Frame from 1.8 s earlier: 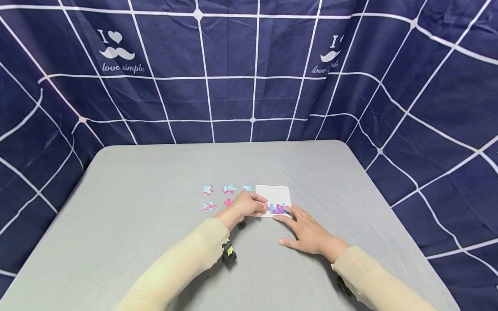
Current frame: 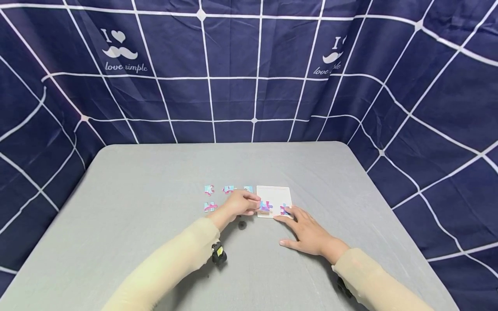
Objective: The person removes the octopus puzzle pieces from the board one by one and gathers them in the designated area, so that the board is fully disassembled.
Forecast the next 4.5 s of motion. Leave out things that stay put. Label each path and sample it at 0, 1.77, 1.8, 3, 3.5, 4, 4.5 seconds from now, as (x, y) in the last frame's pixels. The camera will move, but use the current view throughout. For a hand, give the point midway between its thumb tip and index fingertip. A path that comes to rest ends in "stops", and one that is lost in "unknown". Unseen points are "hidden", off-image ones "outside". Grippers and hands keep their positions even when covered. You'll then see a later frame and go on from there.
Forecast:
blue and purple octopus puzzle edge piece: (265, 206) (232, 222) stops
left hand: (267, 205) (234, 221) (234, 221) (235, 218) (248, 214) (260, 212) (268, 209)

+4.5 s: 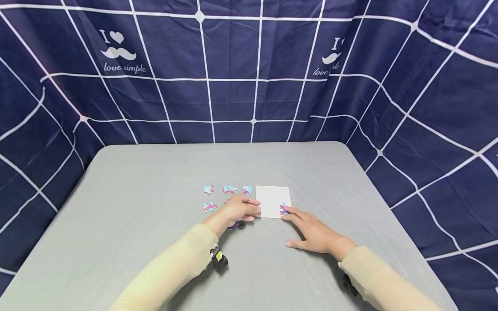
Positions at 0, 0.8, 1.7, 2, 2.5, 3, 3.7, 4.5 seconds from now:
left hand: (267, 209) (278, 207) (287, 206) (287, 206) (287, 205) (289, 205) (291, 207) (282, 205)

